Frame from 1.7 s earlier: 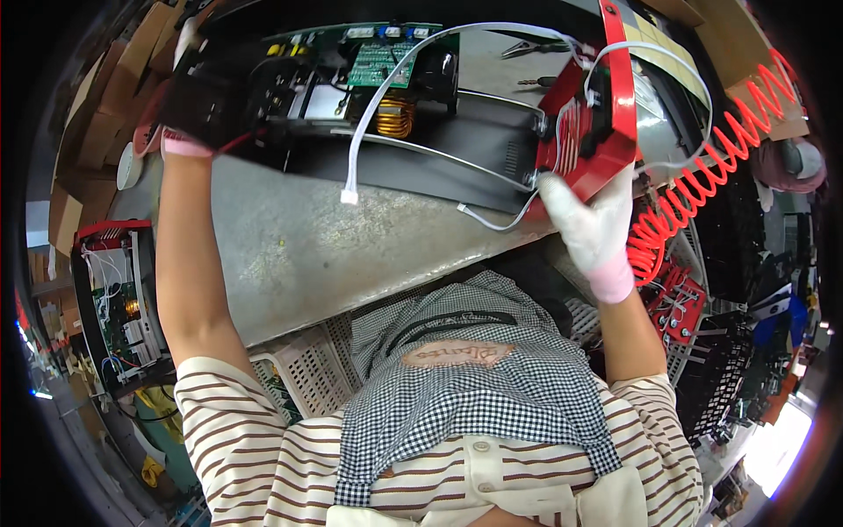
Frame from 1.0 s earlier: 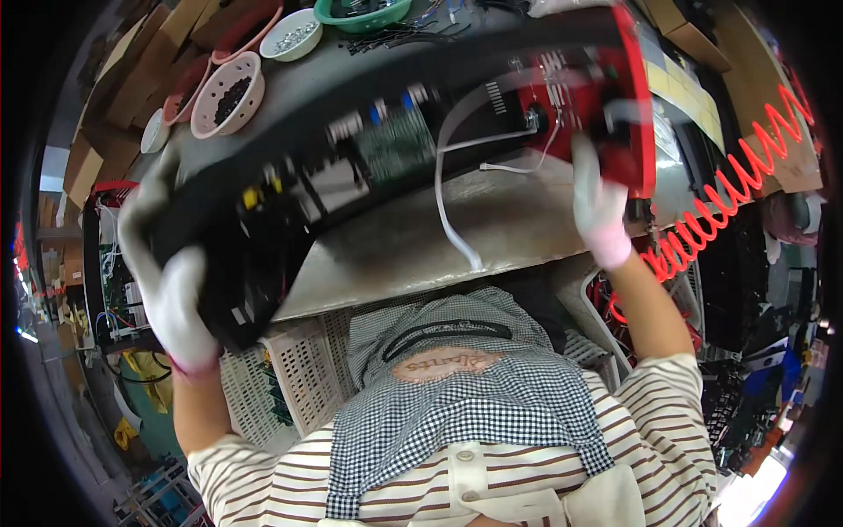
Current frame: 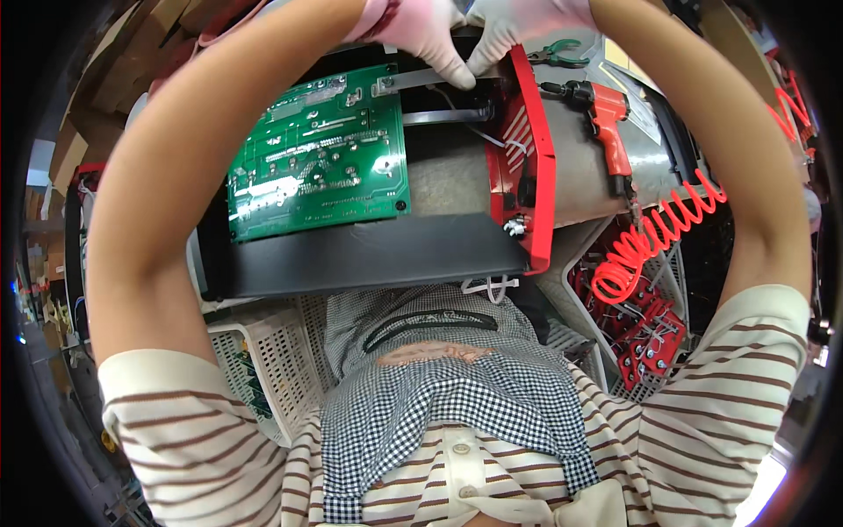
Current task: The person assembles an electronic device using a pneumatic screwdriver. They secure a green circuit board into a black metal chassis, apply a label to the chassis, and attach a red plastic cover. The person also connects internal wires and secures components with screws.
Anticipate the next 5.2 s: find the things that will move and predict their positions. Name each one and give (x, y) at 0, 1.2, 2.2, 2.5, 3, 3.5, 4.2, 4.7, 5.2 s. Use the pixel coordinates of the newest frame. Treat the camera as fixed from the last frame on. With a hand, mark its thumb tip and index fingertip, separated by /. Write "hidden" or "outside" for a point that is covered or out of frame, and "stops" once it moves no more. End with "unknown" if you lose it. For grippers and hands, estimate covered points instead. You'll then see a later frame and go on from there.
black metal chassis with red panel and circuit board: (375, 165) (373, 171) (346, 125) (352, 100) (352, 90) (352, 90) (352, 90) (340, 118) (345, 128)
white ribbon cable: (498, 290) hidden hidden outside outside (317, 129) (363, 64) (385, 28) (460, 5)
left hand: (467, 88)/(447, 48) (213, 175)/(169, 93) (143, 138)/(179, 118) (135, 147)/(154, 120) (293, 227)/(279, 141) (262, 136)/(264, 94) (353, 133)/(375, 127) (215, 101)/(225, 55) (236, 86)/(250, 50)
right hand: (487, 79)/(501, 46) (610, 146)/(601, 112) (543, 14)/(505, 5) (544, 11)/outside outside (360, 156)/(387, 145) (393, 122)/(381, 106) (397, 50)/(408, 52) (378, 43)/(389, 46)

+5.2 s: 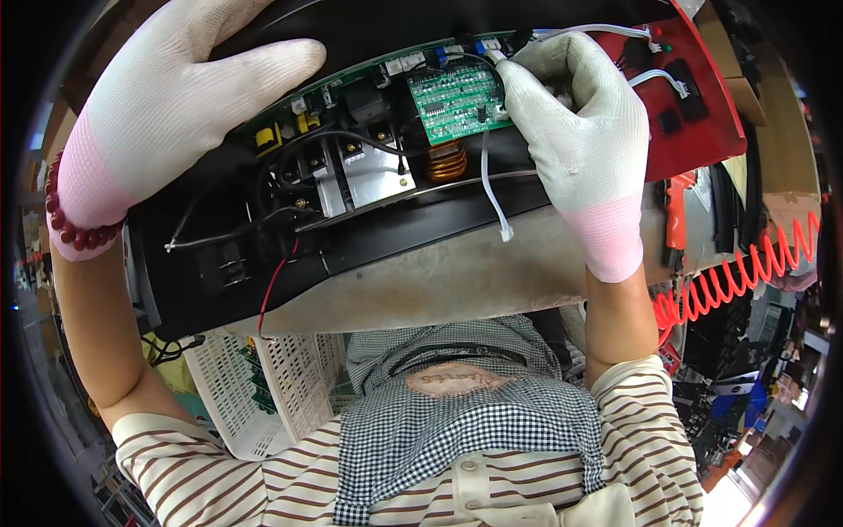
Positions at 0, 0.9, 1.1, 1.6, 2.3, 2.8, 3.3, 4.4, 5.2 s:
black metal chassis with red panel and circuit board: (415, 145) (419, 130) (425, 130) (436, 169) (426, 204) (428, 219) (428, 219) (406, 214) (455, 173)
white ribbon cable: (645, 76) (643, 79) (592, 200) stops
long white ribbon cable: (485, 165) (485, 165) (485, 165) (511, 176) (483, 111) (518, 82) (530, 104) (454, 97) (548, 139)
left hand: (287, 84)/(308, 24) (290, 48)/outside (312, 44)/outside (340, 87)/(318, 13) (386, 125)/(367, 12) (427, 102)/outside (598, 125)/(492, 158) (339, 108)/(357, 34) (324, 75)/(325, 18)
right hand: (509, 66)/(518, 72) (502, 74)/(522, 75) (533, 246)/(558, 217) (514, 266)/(513, 225) (493, 148)/(505, 117) (548, 125)/(555, 92) (553, 139)/(578, 107) (463, 119)/(484, 116) (524, 266)/(537, 233)

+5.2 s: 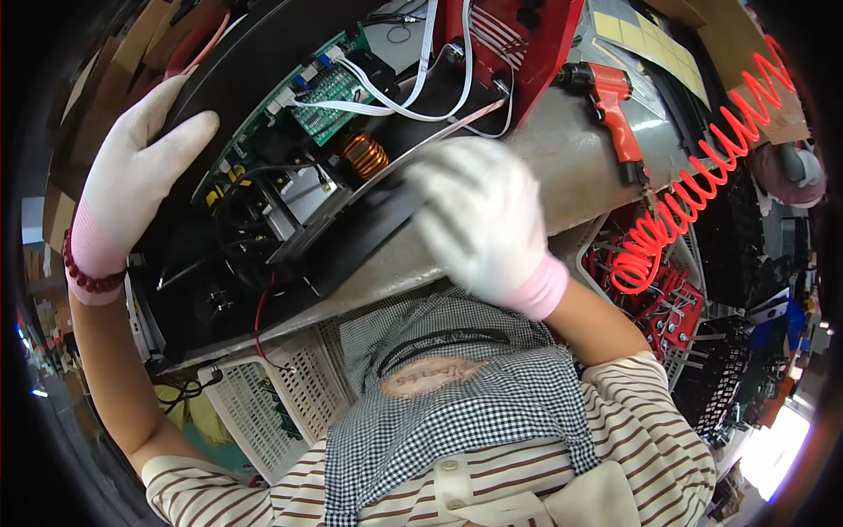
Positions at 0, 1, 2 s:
black metal chassis with red panel and circuit board: (336, 152) (366, 126) (295, 216)
thin white wire with connector: (501, 133) (508, 79) (373, 96)
left hand: (205, 116)/(210, 79) (185, 131)/(203, 34) (337, 86)/(349, 105)
right hand: (425, 211)/(417, 174) (481, 161)/(482, 140) (394, 117)/(388, 88)

